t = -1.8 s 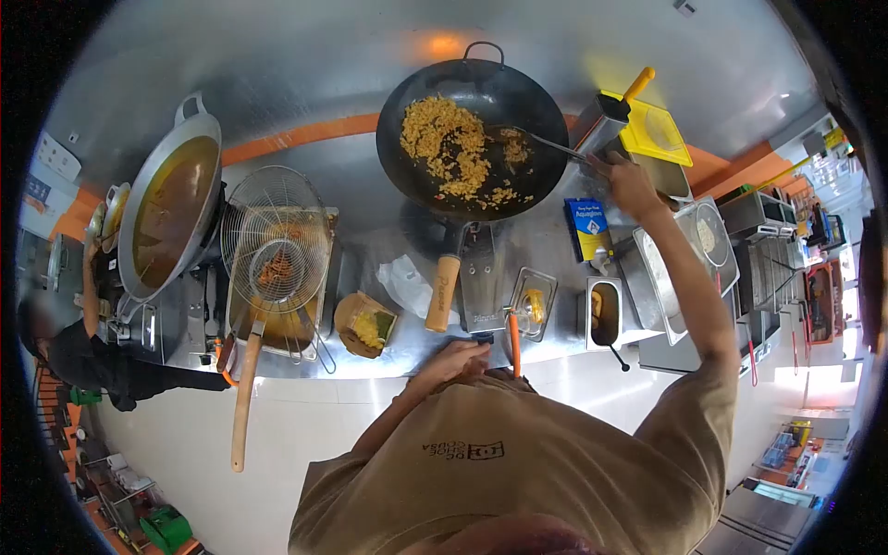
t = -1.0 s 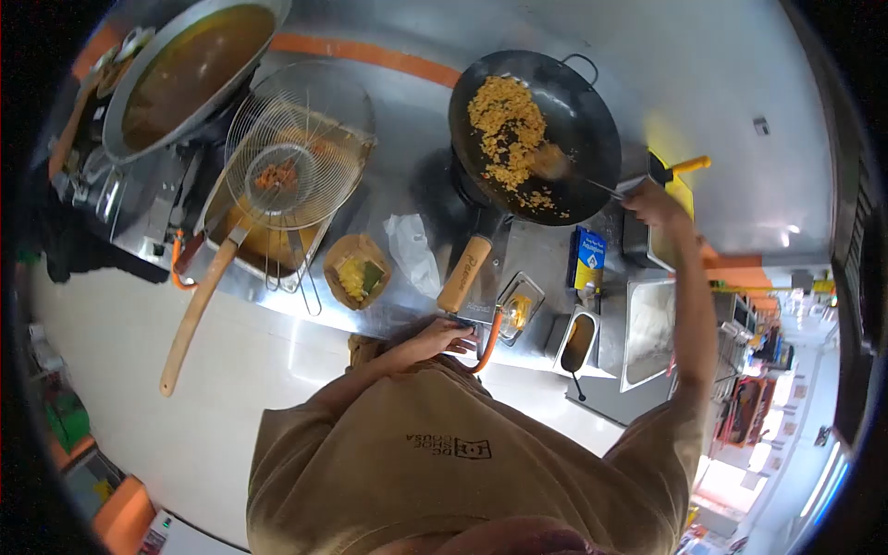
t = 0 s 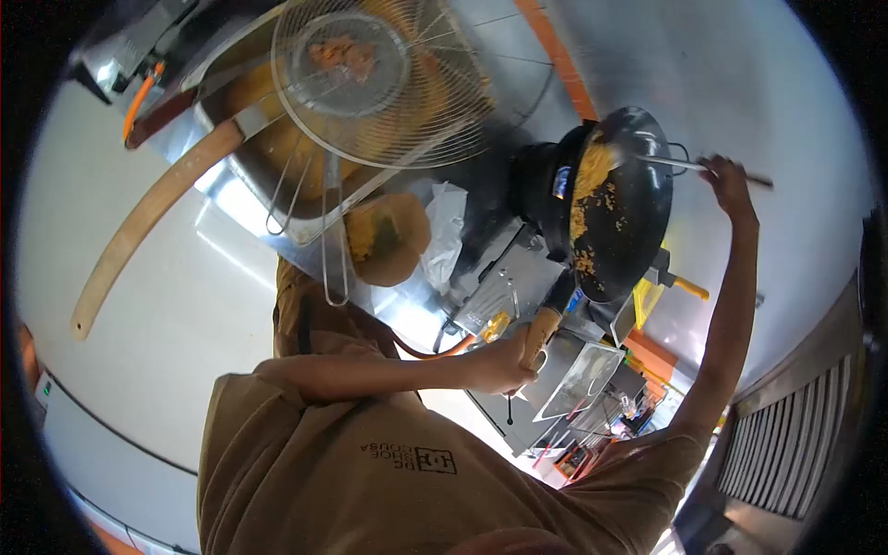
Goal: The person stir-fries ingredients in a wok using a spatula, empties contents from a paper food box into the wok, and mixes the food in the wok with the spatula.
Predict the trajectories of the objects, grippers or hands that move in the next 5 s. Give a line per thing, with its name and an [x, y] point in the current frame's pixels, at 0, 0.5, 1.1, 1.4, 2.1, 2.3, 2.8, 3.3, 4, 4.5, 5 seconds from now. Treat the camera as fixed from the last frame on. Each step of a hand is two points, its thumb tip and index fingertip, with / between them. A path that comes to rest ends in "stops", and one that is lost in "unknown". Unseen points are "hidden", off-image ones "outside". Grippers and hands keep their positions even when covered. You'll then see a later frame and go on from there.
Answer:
black wok with wooden handle: [620, 204] [611, 198] stops
long metal spatula: [680, 164] [641, 274] [648, 311] [664, 300] [646, 268] [630, 251] [607, 315] [650, 284] [664, 298] [657, 265] [666, 287]
left hand: [536, 379]/[530, 337] [556, 350]/[541, 345] [552, 342]/[544, 334] [552, 339]/[543, 332] [547, 330]/[533, 319] stops
right hand: [707, 174]/[704, 162] [662, 298]/[663, 307] [647, 318]/[645, 308] [671, 303]/[670, 299] [648, 279]/[644, 279] [631, 264]/[628, 264] [607, 332]/[604, 330] [651, 295]/[650, 290] [670, 308]/[669, 304] [663, 281]/[658, 277] [669, 297]/[670, 296]

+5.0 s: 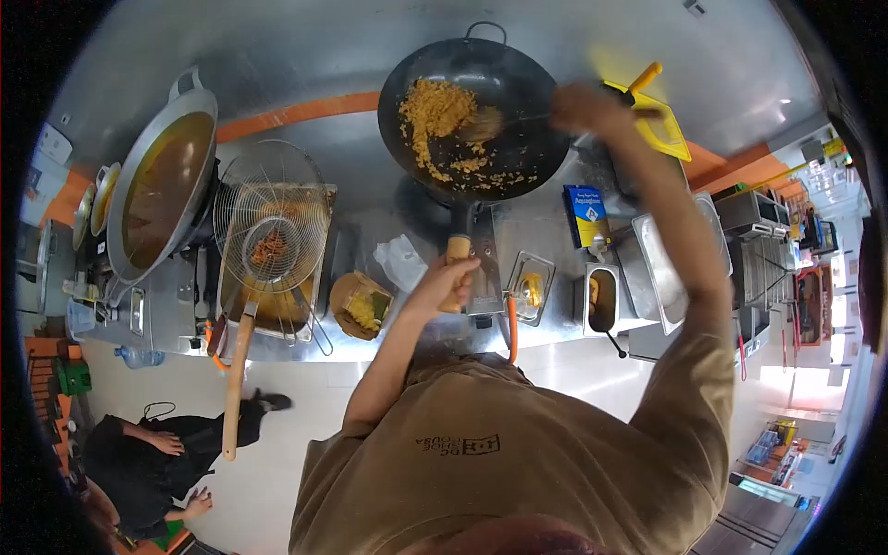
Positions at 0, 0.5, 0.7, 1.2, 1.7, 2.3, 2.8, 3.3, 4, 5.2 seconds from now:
long metal spatula: [548, 117] [496, 116] [546, 147] [509, 128] [504, 110] [515, 83] [504, 50] [523, 79] [563, 117] [588, 115]
left hand: [478, 260]/[472, 261] [454, 257]/[442, 260] [455, 258]/[444, 261] [458, 258]/[450, 261] [451, 258]/[437, 264] [434, 254]/[418, 260] [435, 259]/[422, 262] [454, 262]/[443, 269] [483, 263]/[481, 268] [491, 323]/[480, 328]
right hand: [559, 118]/[569, 114] [510, 121]/[525, 122] [550, 129]/[569, 133] [518, 137]/[529, 138] [528, 122]/[533, 121] [535, 85]/[529, 78] [523, 42]/[523, 38] [544, 77]/[543, 73] [572, 115]/[580, 112] [596, 109]/[598, 104]

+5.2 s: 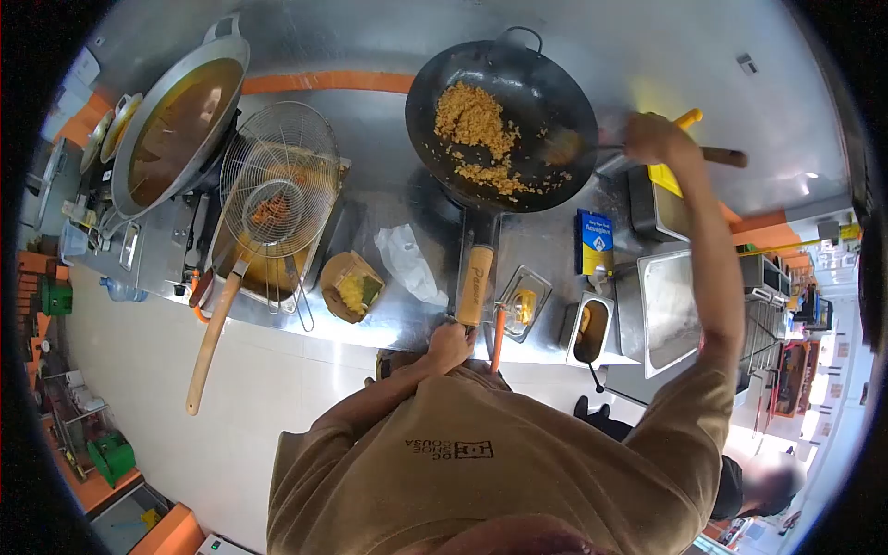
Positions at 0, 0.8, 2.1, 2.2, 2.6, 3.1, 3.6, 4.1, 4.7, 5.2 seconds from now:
long metal spatula: [620, 147] [599, 135] [548, 180] [557, 178] [562, 185] [590, 201] [535, 164] [603, 128] [584, 102] [548, 155]
left hand: [478, 331]/[466, 334] [476, 336]/[461, 347] [477, 335]/[489, 333] [461, 332]/[470, 329] [456, 325]/[468, 324] [464, 326]/[478, 330] [466, 325]/[474, 329] [462, 331]/[474, 333] [474, 333]/[464, 340] [469, 330]/[472, 332]
right hand: [630, 143]/[633, 138] [651, 141]/[658, 139] [574, 185]/[592, 217] [588, 188]/[605, 220] [593, 195]/[611, 226] [621, 201]/[643, 226] [570, 173]/[586, 198] [656, 154]/[663, 156] [620, 112]/[624, 118] [585, 183]/[583, 178]

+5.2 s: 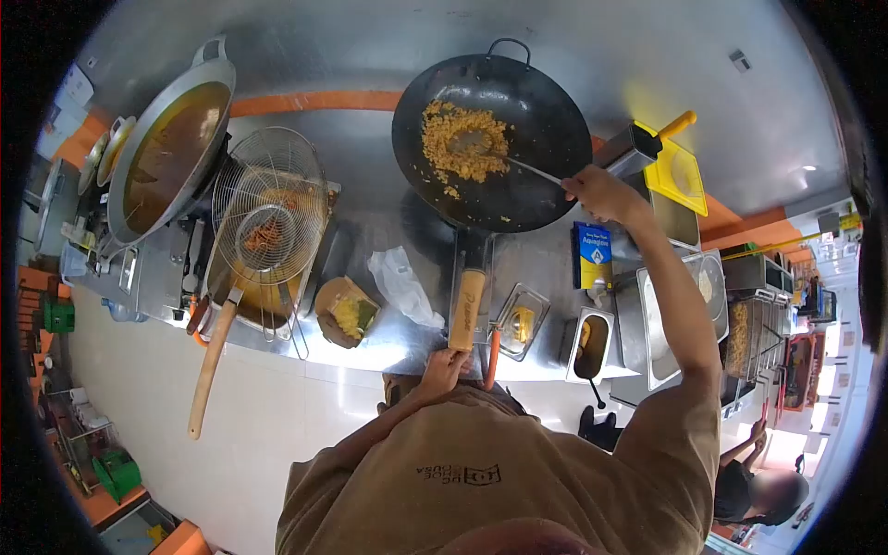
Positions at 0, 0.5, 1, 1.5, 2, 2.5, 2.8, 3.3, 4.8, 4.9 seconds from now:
long metal spatula: [538, 172] [560, 191] [606, 272] [625, 263] [573, 286] [569, 279] [576, 274] [575, 266] [577, 231] [606, 224]
left hand: [466, 352]/[470, 353] [476, 355]/[461, 359] [476, 350]/[481, 357] [473, 350]/[480, 356] [476, 353]/[476, 351] [466, 354]/[453, 353] [470, 359]/[456, 358] [471, 356]/[459, 355] [453, 381]/[449, 374] [448, 385]/[444, 377]
right hand: [578, 199]/[576, 193] [584, 208]/[598, 221] [621, 309]/[607, 321] [628, 314]/[614, 319] [560, 333]/[552, 330] [555, 327]/[547, 326] [564, 321]/[554, 321] [563, 313]/[552, 313] [572, 287]/[570, 274] [610, 265]/[607, 255]

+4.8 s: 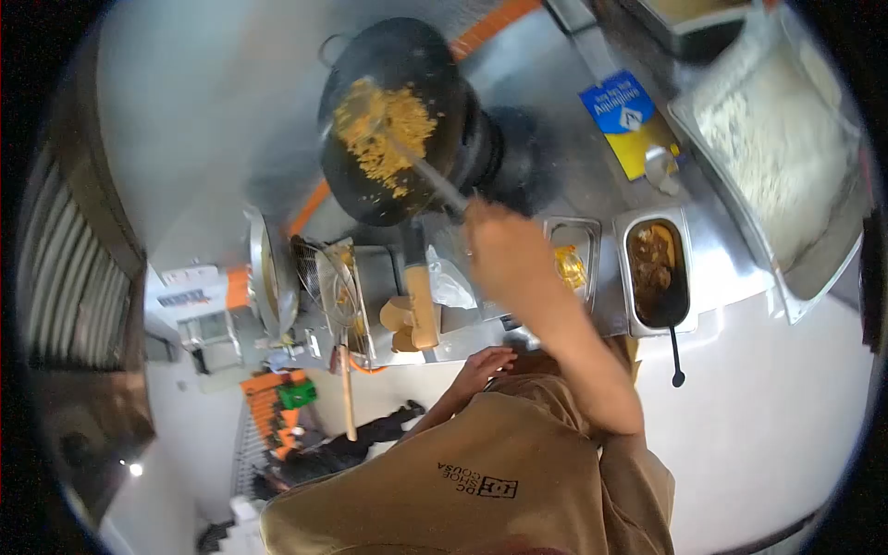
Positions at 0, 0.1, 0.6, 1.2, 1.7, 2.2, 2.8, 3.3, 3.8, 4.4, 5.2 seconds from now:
black wok with wooden handle: [393, 122] [393, 122] [373, 138] [347, 166] stops
long metal spatula: [427, 173] [389, 156] [306, 171] [325, 200] [342, 161] [325, 132] [339, 188] [321, 158] [344, 34] [271, 155] [355, 67]
brown paper food box: [401, 323] [401, 323] [401, 323] [401, 323] [405, 325] [420, 324] [382, 335] [355, 322] [350, 351] [364, 363] [337, 386]
small clear packet of green herbs: hidden hidden [420, 319] [420, 319] [416, 319] [430, 320] [394, 328] [367, 317] [362, 348] [374, 360] [349, 374]
left hand: [504, 359]/[511, 350] [499, 365]/[505, 355] [416, 297]/[438, 283] [424, 317]/[456, 312] [422, 351]/[388, 338] [430, 338]/[394, 328] [391, 354]/[358, 340] [364, 347]/[339, 332] [359, 369]/[331, 357] [372, 391]/[335, 362] [352, 390]/[346, 386]
right hand: [481, 237]/[480, 217] [479, 184]/[481, 168] [358, 134]/[374, 119] [373, 184]/[391, 165] [365, 133]/[382, 112] [349, 104]/[361, 81] [354, 149]/[378, 129] [350, 129]/[366, 102] outside [248, 115]/[248, 113] [392, 6]/[382, 1]

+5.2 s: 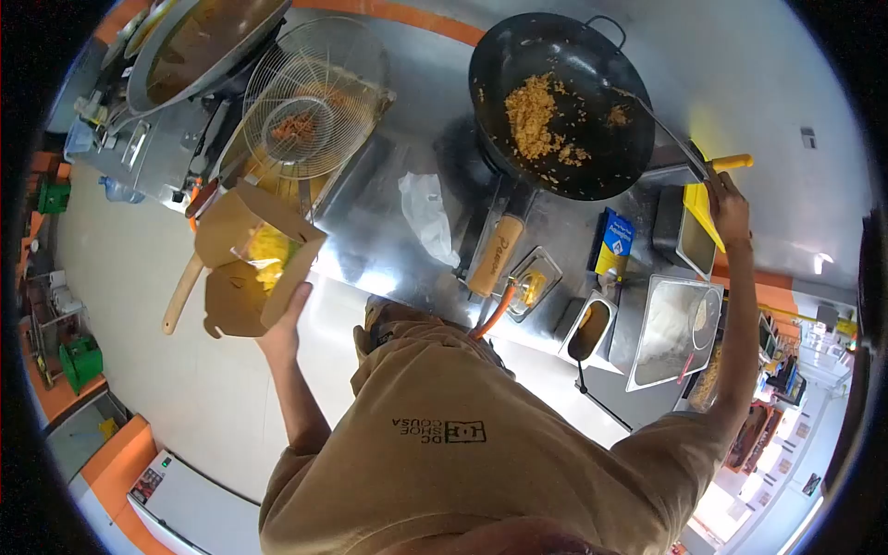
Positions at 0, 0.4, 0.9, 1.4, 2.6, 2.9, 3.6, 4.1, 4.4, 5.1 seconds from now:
long metal spatula: [666, 132] [645, 159] [608, 201] [608, 201] [608, 201] [608, 201] [624, 173] [609, 183] [607, 191] [651, 163]
brown paper food box: [257, 261] [316, 216] [424, 205] [379, 181] [601, 97] [554, 121] [372, 235] [369, 227] stops
small clear packet of green herbs: [289, 254] [355, 216] [423, 201] [455, 130] [388, 195] stops
left hand: [309, 287]/[282, 272] [353, 263]/[313, 227] [429, 247]/[370, 171] [403, 228]/[323, 168] [445, 284]/[449, 253] [419, 269]/[416, 207] [396, 265]/[339, 227] [430, 300]/[431, 295] [500, 256]/[515, 265] [517, 259]/[511, 256]
right hand: [711, 184]/[711, 170] [678, 204]/[676, 197] [473, 221]/[476, 200] [467, 171]/[472, 136] [611, 135]/[635, 77] [529, 164]/[614, 143] [645, 215]/[644, 196] [627, 213]/[621, 199] [619, 221]/[615, 212] [673, 194]/[667, 178]

